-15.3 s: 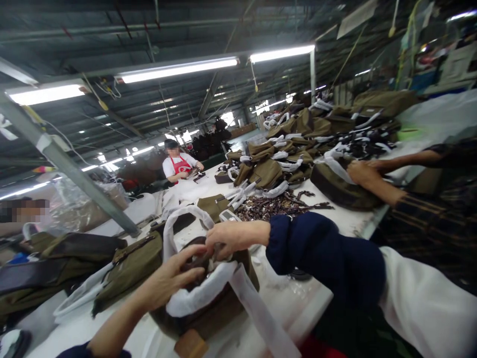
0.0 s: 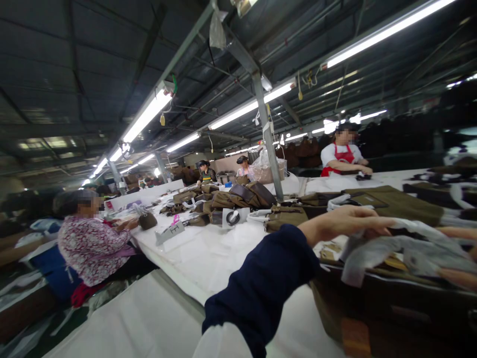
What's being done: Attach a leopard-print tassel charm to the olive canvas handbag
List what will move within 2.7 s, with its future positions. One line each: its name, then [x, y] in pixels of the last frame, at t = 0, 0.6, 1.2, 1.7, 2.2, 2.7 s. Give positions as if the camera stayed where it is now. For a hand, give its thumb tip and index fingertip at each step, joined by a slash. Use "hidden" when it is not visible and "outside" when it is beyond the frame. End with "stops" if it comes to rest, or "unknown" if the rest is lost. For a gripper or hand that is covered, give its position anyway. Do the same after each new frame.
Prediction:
olive canvas handbag with white-wrapped handles: [395, 298] [405, 311] [429, 337] [440, 354] [431, 344] outside
left hand: [395, 225]/[387, 234] [385, 218]/[386, 227] [466, 265]/[448, 270] [420, 322]/[413, 309] [437, 291]/[433, 269] outside/[476, 254]

